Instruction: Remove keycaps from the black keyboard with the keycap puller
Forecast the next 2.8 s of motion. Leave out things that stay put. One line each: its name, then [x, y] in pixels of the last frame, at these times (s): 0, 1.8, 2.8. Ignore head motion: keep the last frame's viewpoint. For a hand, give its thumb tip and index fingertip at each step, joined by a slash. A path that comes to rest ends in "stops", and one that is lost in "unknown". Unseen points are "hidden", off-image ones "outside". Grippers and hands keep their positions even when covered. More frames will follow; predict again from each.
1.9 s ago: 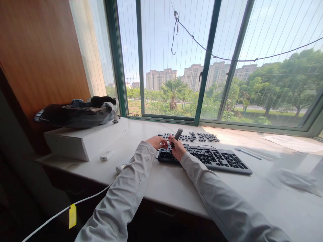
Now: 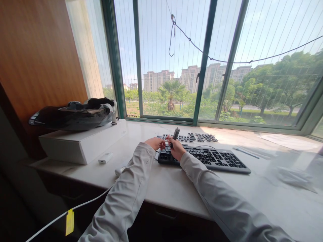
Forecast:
left hand: [162, 146]/[165, 149] [166, 155]/[165, 152] [168, 151]/[166, 150]

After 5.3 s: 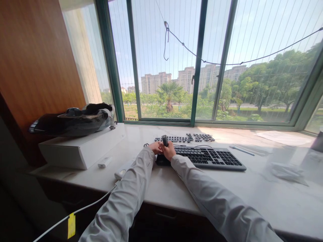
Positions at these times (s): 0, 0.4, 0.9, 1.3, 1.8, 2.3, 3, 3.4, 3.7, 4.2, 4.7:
dark keycap puller: hidden [176, 137] [187, 150] [212, 151] [208, 151] stops
black keycap: hidden [165, 145] [160, 138] [161, 139] [157, 137] [158, 124] [158, 133] [158, 135] [159, 135] hidden hidden
left hand: [164, 152]/[165, 149] [167, 148]/[165, 148] [159, 141]/[161, 139] [163, 142]/[162, 139] [160, 139]/[159, 137] [158, 127]/[158, 126] [159, 136]/[159, 134] stops

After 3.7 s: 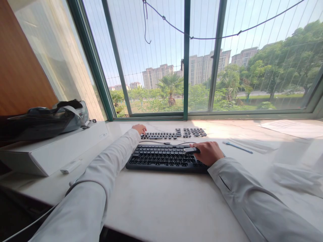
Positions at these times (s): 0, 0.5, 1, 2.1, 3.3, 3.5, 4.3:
dark keycap puller: [192, 151] [192, 151] [192, 150] [195, 148] [150, 133] stops
left hand: [145, 134]/[146, 132] [145, 135]/[146, 132] [144, 134]/[146, 131] [132, 152]/[134, 152] [135, 154]/[136, 154] stops
right hand: [195, 151]/[190, 145] [195, 151]/[191, 146] [196, 150]/[191, 145] [196, 149]/[194, 144] [141, 131]/[147, 138] [140, 131]/[145, 138] [140, 133]/[144, 140]

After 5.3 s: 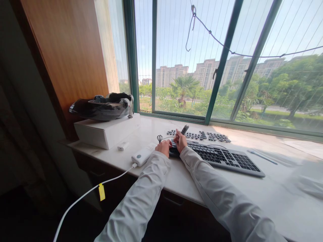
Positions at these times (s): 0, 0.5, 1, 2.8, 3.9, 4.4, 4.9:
dark keycap puller: [184, 132] [180, 132] [178, 134] hidden [179, 133] [208, 137] [229, 146]
black keycap: hidden hidden hidden [173, 140] [170, 137] [170, 139] [173, 128]
left hand: [171, 146]/[171, 146] [170, 147]/[172, 146] [170, 147]/[173, 144] [172, 141]/[173, 141] [170, 140]/[170, 137] [170, 141]/[171, 139] [174, 130]/[173, 127]
right hand: [176, 129]/[180, 137] [173, 130]/[177, 138] [169, 134]/[175, 140] unknown

